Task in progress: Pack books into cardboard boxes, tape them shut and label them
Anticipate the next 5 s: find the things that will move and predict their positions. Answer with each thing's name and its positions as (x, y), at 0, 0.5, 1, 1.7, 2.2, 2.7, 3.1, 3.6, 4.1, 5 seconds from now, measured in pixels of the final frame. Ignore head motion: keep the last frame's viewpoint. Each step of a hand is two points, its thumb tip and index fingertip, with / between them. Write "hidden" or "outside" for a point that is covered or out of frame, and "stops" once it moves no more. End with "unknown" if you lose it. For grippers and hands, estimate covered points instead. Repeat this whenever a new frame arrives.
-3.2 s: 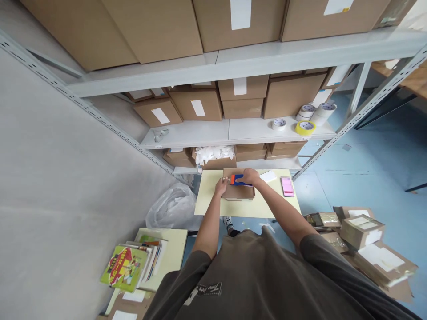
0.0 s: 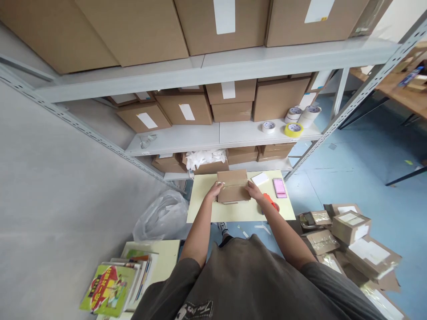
strip of white labels: (260, 179) (260, 179) (260, 179) (260, 175) (259, 179) (264, 178) (266, 177) (261, 181) (276, 181) (258, 180)
single white label: hidden hidden hidden hidden hidden hidden hidden hidden (260, 174) (240, 166)
left hand: (225, 181)/(224, 183) (216, 187)/(220, 183) (225, 196)/(217, 189) (256, 178)/(256, 174) (257, 178)/(254, 177) (264, 175)/(260, 175) (263, 174)/(260, 175) (261, 177)/(259, 178) (260, 173)/(259, 172) (245, 176)/(243, 177)
right hand: (244, 186)/(243, 182) (250, 189)/(255, 177) (243, 204)/(246, 187) (261, 184)/(261, 178) (260, 188)/(259, 180) (267, 172)/(267, 172) (275, 171)/(278, 167) (265, 176)/(266, 177) (276, 173)/(277, 175) (254, 175)/(252, 175)

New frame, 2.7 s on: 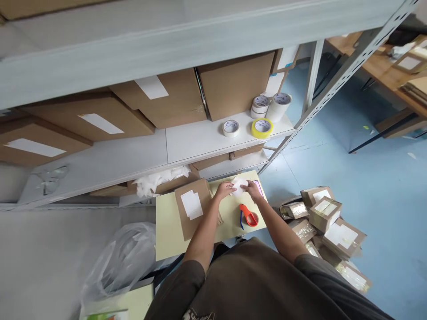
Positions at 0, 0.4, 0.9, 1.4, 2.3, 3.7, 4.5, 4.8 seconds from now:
strip of white labels: (240, 187) (241, 187) (237, 192) (253, 189) (233, 188) stops
single white label: hidden hidden hidden (233, 192) (202, 198) (216, 217) (201, 221) (166, 219)
left hand: (237, 189)/(234, 189) (235, 193)/(233, 192) (234, 197)/(232, 197) (232, 191)/(231, 189) (211, 212)/(210, 208) (219, 219)/(220, 214) (197, 223)/(201, 219) (174, 227)/(180, 224)
right hand: (241, 185)/(241, 181) (248, 185)/(251, 176) (238, 195)/(240, 195) (250, 191)/(252, 192) (221, 207)/(220, 203) (218, 218)/(219, 218) (206, 222)/(208, 223) (175, 226)/(183, 222)

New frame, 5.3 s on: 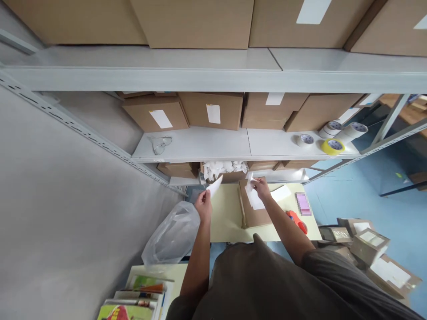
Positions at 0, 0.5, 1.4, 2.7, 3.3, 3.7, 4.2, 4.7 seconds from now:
small brown cardboard box: (255, 203) (255, 203) (255, 203) (248, 202) (237, 199) (302, 209) outside outside
single white label: (215, 186) (225, 187) (266, 206) (244, 212) hidden hidden hidden hidden
left hand: (207, 191)/(207, 191) (223, 194)/(225, 195) (261, 209)/(261, 211) (242, 210)/(240, 203) (232, 219)/(227, 209) (286, 225)/(281, 209) outside outside

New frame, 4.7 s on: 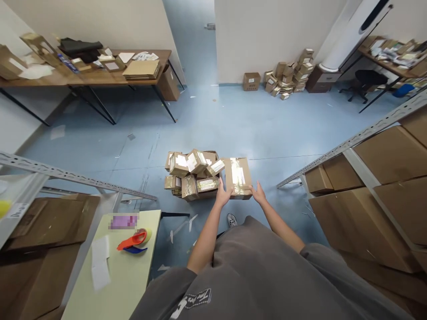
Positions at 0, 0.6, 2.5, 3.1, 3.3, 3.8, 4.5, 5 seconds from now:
small brown cardboard box: (237, 177) (224, 205) hidden hidden hidden hidden hidden hidden
orange and blue tape dispenser: (134, 242) (134, 242) (130, 242) (39, 319) outside outside outside outside
left hand: (233, 188)/(220, 177) (188, 205)/(181, 199) (108, 270)/(104, 268) outside outside outside outside outside
right hand: (250, 185)/(254, 179) (214, 182)/(215, 171) (126, 252)/(126, 248) outside outside outside outside outside

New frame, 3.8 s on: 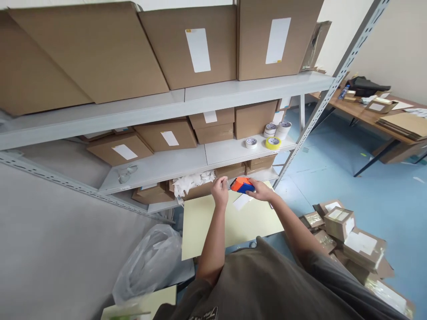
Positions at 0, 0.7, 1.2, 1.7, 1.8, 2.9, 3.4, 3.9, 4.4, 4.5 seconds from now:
orange and blue tape dispenser: (242, 185) (236, 151) stops
left hand: (224, 178)/(228, 178) (216, 191)/(211, 183) (213, 213)/(211, 204) (179, 276)/(174, 264) (166, 298)/(161, 287) outside outside outside outside outside
right hand: (246, 193)/(244, 182) (238, 152)/(238, 149) (227, 175)/(221, 171) (196, 248)/(188, 246) (183, 265)/(176, 262) outside outside outside outside outside

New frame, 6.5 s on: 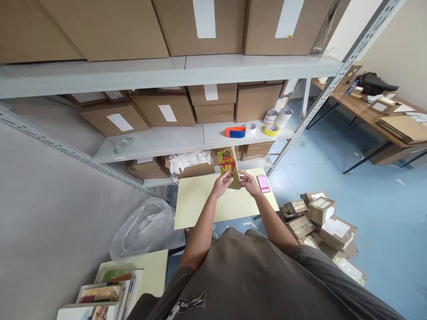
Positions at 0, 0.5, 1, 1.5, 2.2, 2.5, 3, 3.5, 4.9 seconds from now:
green picture book: (228, 167) (216, 170) (216, 174) (218, 166) (210, 179) (209, 189) (208, 189) (186, 189) (195, 181)
left hand: (232, 180)/(229, 172) (206, 183)/(209, 171) (204, 186)/(202, 174) (222, 181)/(218, 166) (199, 189)/(195, 180) (197, 198)/(193, 193) unknown
right hand: (239, 184)/(236, 171) (229, 180)/(229, 171) (228, 189)/(228, 178) (221, 188)/(219, 178) (221, 187)/(221, 182) unknown

